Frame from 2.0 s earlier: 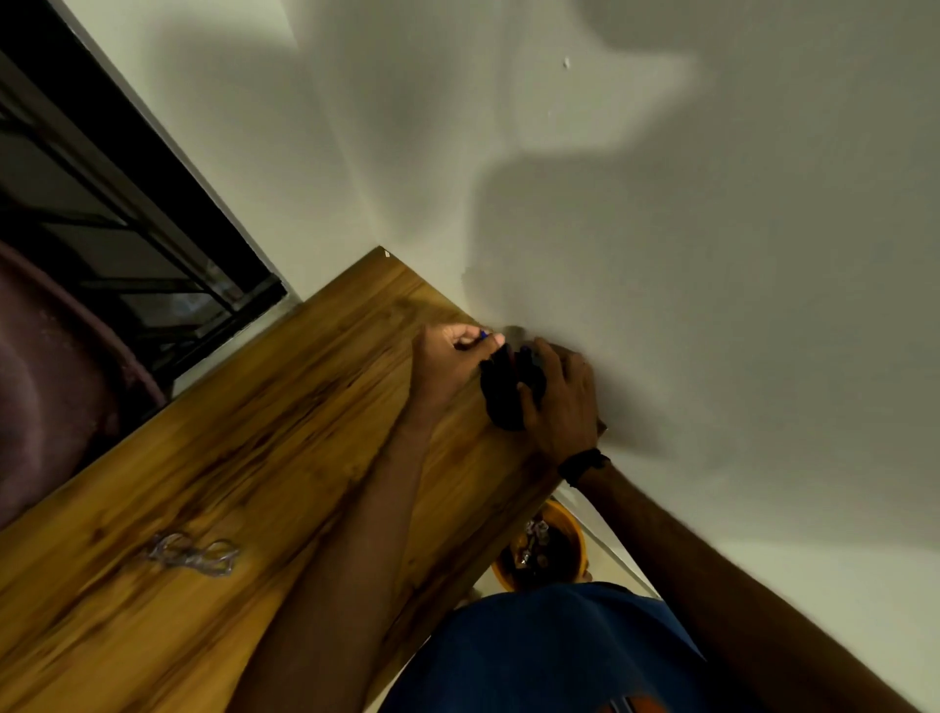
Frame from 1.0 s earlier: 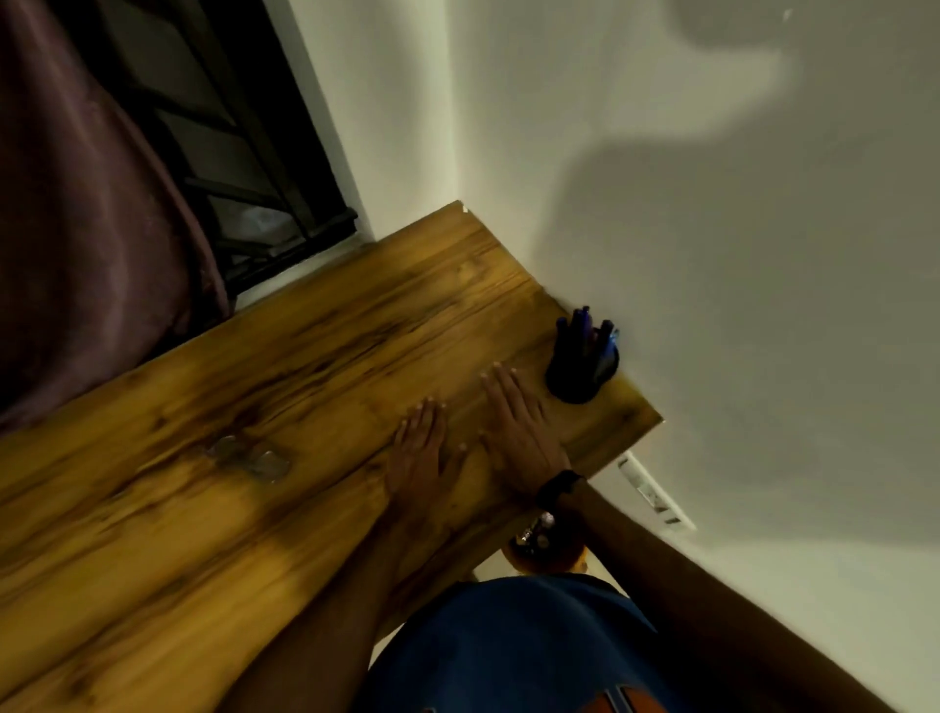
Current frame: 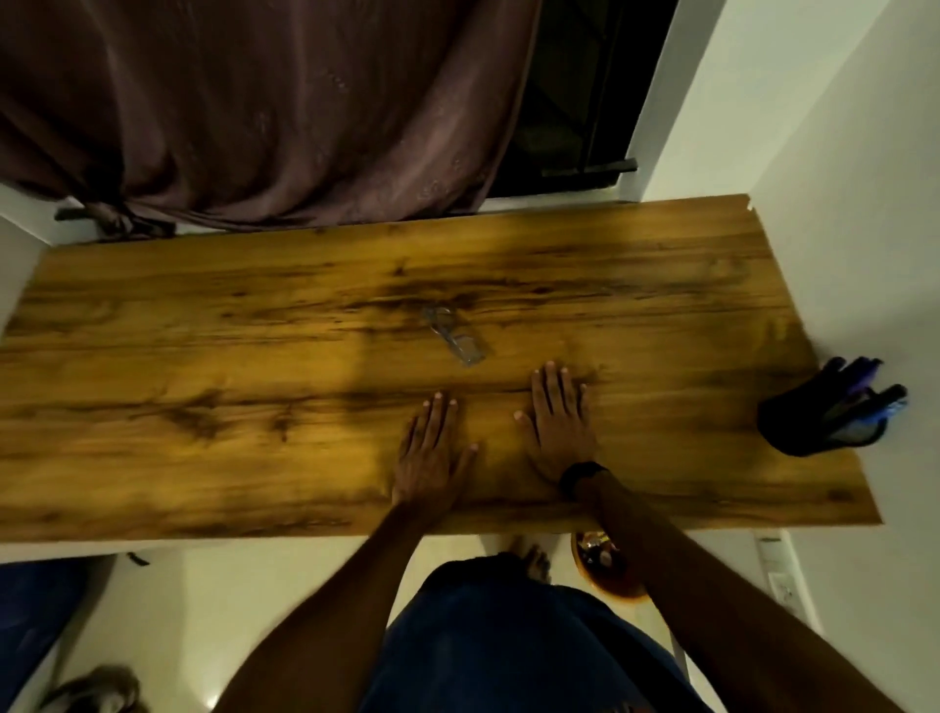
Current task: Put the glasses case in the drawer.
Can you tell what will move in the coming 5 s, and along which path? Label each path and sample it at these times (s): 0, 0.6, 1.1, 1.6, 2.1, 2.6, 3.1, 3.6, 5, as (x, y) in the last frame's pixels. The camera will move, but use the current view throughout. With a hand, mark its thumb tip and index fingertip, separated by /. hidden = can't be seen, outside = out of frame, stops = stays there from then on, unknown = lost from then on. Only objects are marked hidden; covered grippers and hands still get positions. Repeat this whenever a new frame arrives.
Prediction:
orange-red glasses case: hidden hidden hidden hidden hidden (304, 544) (304, 544) (304, 544) (313, 435)
wooden drawer: hidden hidden (190, 525) (190, 525) (201, 527) (179, 559) (128, 634) (93, 681) (89, 599)
left hand: (472, 445)/(448, 402) (343, 532)/(310, 486) (147, 557)/(121, 517) (169, 541)/(218, 535) (162, 536)/(226, 517) (144, 604)/(216, 574) outside/(141, 666) (167, 704)/(94, 662) (231, 501)/(226, 446)
right hand: (522, 411)/(542, 374) (402, 473)/(422, 429) (220, 512)/(263, 461) (190, 487)/(218, 440) (189, 486)/(217, 438) (188, 489)/(217, 442) (209, 602)/(227, 544) outside/(263, 658) (250, 635)/(285, 524)

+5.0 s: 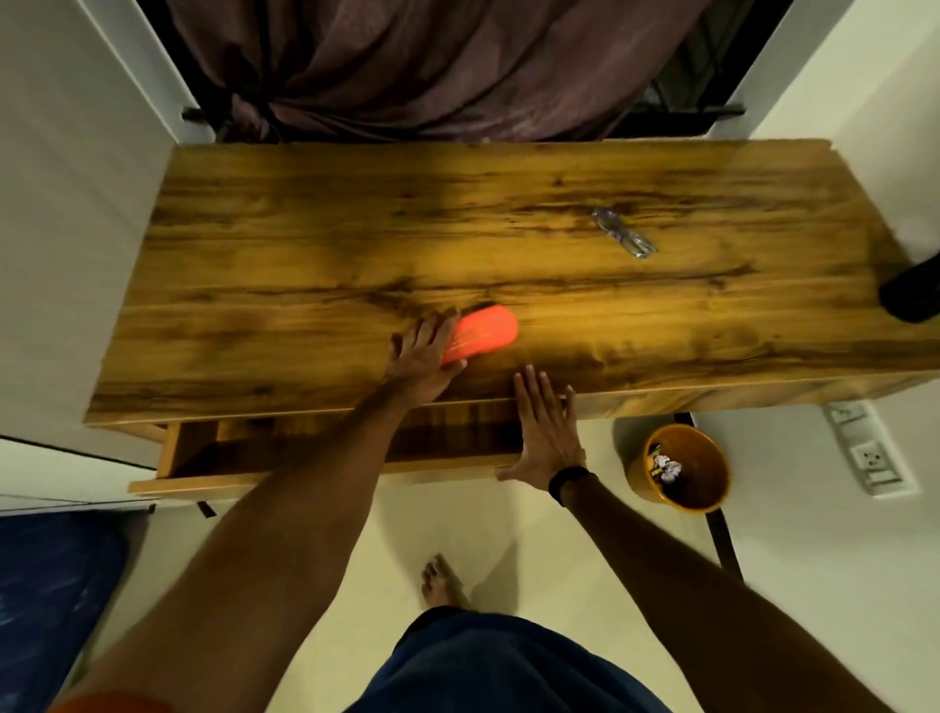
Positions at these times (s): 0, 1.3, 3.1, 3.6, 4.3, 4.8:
clear-framed eyeglasses: (624, 232) (624, 232) (551, 237) hidden hidden hidden
orange-red glasses case: (476, 334) (554, 286) (546, 255) (560, 245) (556, 253) (555, 261)
left hand: (463, 363)/(453, 313) (578, 292)/(543, 261) (559, 208)/(551, 224) (569, 227)/(551, 224) (566, 262)/(546, 229) (560, 286)/(494, 247)
right hand: (494, 482)/(521, 380) (573, 286)/(587, 247) (569, 224)/(556, 226) (595, 210)/(596, 195) (577, 239)/(575, 230) (577, 307)/(611, 267)

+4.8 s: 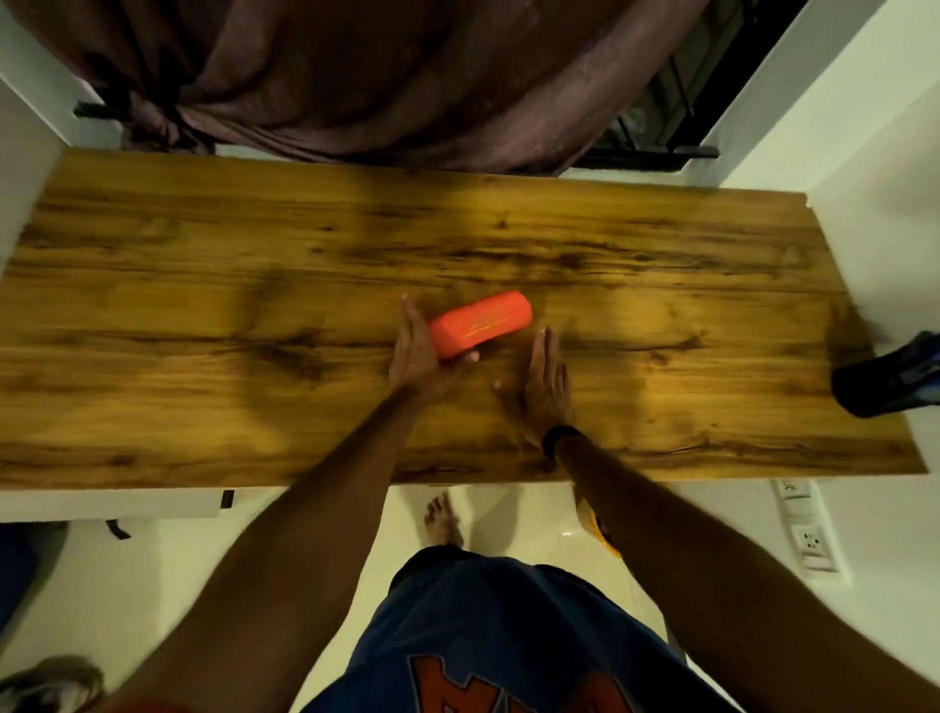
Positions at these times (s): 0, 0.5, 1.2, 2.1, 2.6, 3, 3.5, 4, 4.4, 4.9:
orange-red glasses case: (480, 323) (478, 328) (478, 328) (478, 328) (478, 328) (477, 321) (428, 380) (379, 518) (373, 553) (374, 520)
wooden drawer: hidden (309, 504) (290, 484) (243, 536) (231, 550) (231, 550) (231, 550) (231, 550) (231, 550) (216, 536)
left hand: (478, 358)/(411, 304) (379, 504)/(304, 492) (307, 493)/(358, 478) (283, 576)/(335, 540) (296, 464)/(236, 441) (377, 451)/(329, 410) (361, 445)/(329, 411) (367, 457)/(336, 419) (347, 610)/(337, 457) (332, 575)/(325, 461)
right hand: (495, 383)/(540, 336) (455, 450)/(466, 405) (395, 457)/(400, 406) (394, 461)/(399, 410) (398, 476)/(404, 423) (449, 386)/(468, 337) (432, 421)/(433, 375) (390, 555)/(375, 502) (364, 580)/(376, 530) (409, 576)/(419, 465)

